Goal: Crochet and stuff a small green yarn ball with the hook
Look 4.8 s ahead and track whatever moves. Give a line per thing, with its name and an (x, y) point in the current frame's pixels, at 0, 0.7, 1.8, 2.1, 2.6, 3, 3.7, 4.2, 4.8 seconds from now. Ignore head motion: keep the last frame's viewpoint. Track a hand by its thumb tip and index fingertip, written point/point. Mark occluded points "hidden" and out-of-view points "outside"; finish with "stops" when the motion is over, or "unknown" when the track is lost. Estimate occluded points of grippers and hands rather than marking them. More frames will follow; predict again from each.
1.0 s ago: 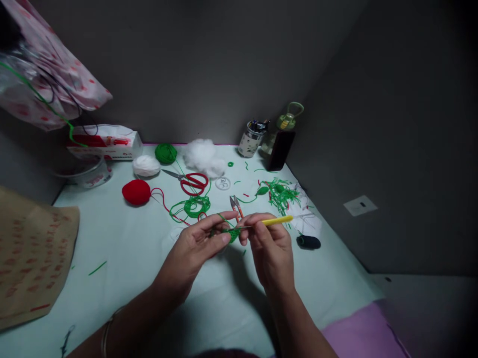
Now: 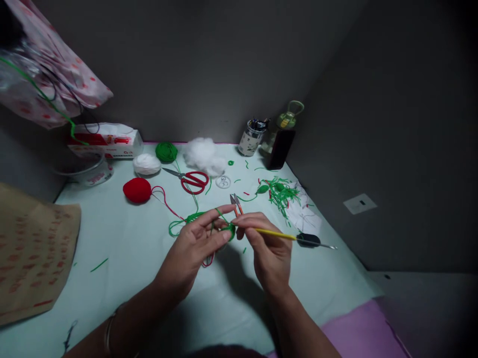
yellow-handled crochet hook: (278, 235) (278, 221) (252, 272) (277, 228) (283, 230) (291, 229) (272, 230) (283, 243) (272, 246)
right hand: (248, 227)/(240, 226) (253, 221)/(246, 222) (237, 238)/(227, 230) (253, 224)/(244, 225) (254, 229)/(242, 228) (258, 228)/(247, 227) (249, 223)/(240, 223) (248, 235)/(236, 230) (240, 235)/(230, 226)

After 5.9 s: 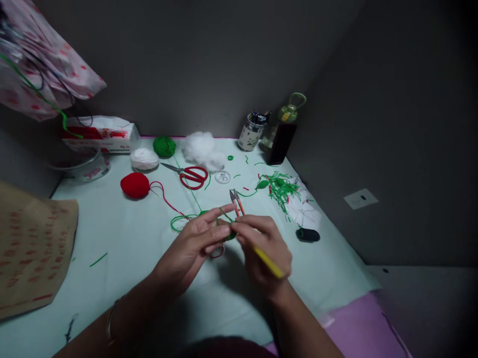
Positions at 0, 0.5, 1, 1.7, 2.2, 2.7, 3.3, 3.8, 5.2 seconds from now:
yellow-handled crochet hook: (269, 263) (252, 268) (277, 212) (295, 231) (274, 247) (279, 211) (280, 211) (285, 220) (250, 273)
right hand: (246, 234)/(233, 227) (239, 233)/(228, 224) (258, 212)/(249, 215) (259, 225)/(246, 222) (247, 227)/(236, 222) (262, 212)/(251, 214) (260, 215)/(248, 219) (257, 221)/(244, 221) (238, 236)/(225, 231)

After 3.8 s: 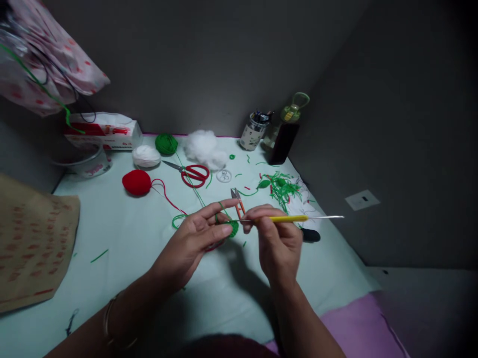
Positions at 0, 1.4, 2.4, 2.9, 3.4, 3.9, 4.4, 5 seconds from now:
yellow-handled crochet hook: (287, 219) (252, 272) (279, 221) (284, 238) (276, 226) (276, 221) (284, 223) (279, 218)
right hand: (258, 219)/(246, 220) (240, 235)/(226, 229) (251, 216)/(242, 215) (248, 231)/(235, 225) (249, 221)/(239, 219) (254, 217)/(242, 218) (253, 223)/(240, 222) (255, 216)/(244, 216)

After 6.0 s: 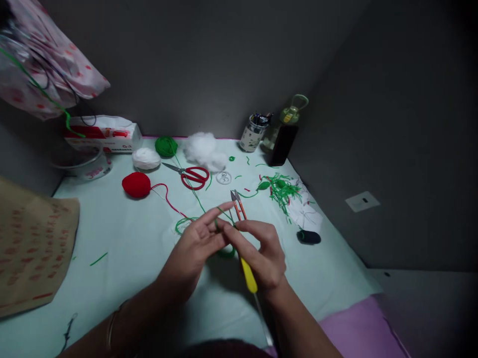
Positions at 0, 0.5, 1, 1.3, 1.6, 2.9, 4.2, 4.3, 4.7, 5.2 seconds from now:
yellow-handled crochet hook: (249, 275) (260, 265) (279, 227) (279, 212) (280, 252) (281, 214) (275, 225) (277, 226) (284, 218) (290, 222)
right hand: (240, 240)/(228, 230) (237, 236)/(227, 228) (251, 222)/(241, 222) (263, 215)/(251, 220) (246, 237)/(232, 231) (264, 215)/(252, 218) (251, 222)/(243, 222) (251, 220)/(243, 219) (260, 220)/(247, 220) (263, 223)/(250, 224)

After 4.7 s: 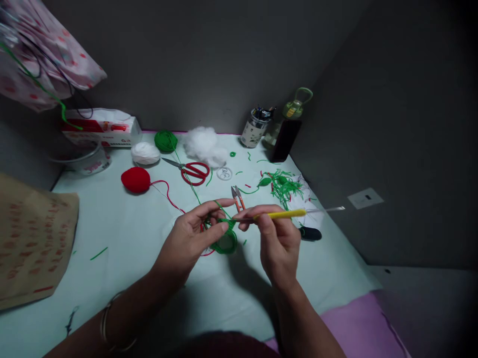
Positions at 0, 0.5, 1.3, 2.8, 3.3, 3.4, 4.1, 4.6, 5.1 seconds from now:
yellow-handled crochet hook: (285, 214) (292, 218) (280, 217) (258, 258) (273, 206) (273, 205) (282, 209) (249, 272) (282, 225)
small green crochet piece: (226, 225) (230, 226) (236, 227) (228, 236) (234, 226) (234, 227) (228, 227) (229, 222) (230, 223)
right hand: (261, 215)/(248, 216) (264, 218)/(251, 219) (253, 214)/(243, 214) (240, 228)/(233, 218) (260, 205)/(251, 210) (262, 204)/(252, 211) (260, 211)/(250, 217) (235, 236)/(224, 228) (249, 220)/(239, 216)

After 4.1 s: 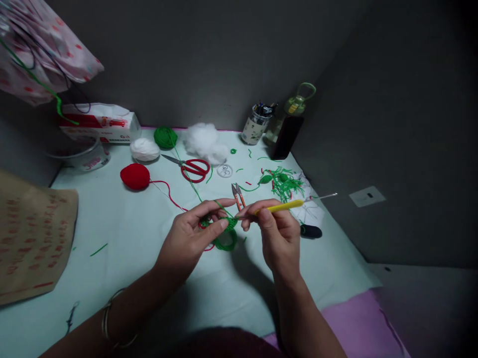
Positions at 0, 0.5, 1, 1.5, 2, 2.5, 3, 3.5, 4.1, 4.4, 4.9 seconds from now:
yellow-handled crochet hook: (284, 206) (250, 269) (283, 222) (279, 209) (277, 205) (266, 266) (280, 220) (275, 207) (274, 239) (269, 256) (281, 217)
small green crochet piece: (229, 224) (230, 219) (231, 220) (232, 226) (230, 223) (228, 221) (225, 216) (231, 227) (230, 233) (228, 234) (230, 226)
left hand: (230, 219)/(233, 203) (233, 219)/(234, 196) (235, 219)/(235, 196) (235, 221)/(239, 198) (230, 218)/(234, 200) (232, 219)/(231, 194) (234, 220)/(235, 196) (238, 229)/(241, 200) (237, 220)/(235, 195) (234, 216)/(236, 198) (233, 217)/(232, 192)
right hand: (261, 208)/(250, 214) (236, 233)/(224, 225) (249, 217)/(240, 213) (259, 210)/(248, 211) (262, 206)/(250, 212) (239, 232)/(228, 225) (250, 214)/(239, 212) (260, 207)/(251, 212) (238, 223)/(231, 214) (245, 227)/(236, 217) (257, 213)/(246, 212)

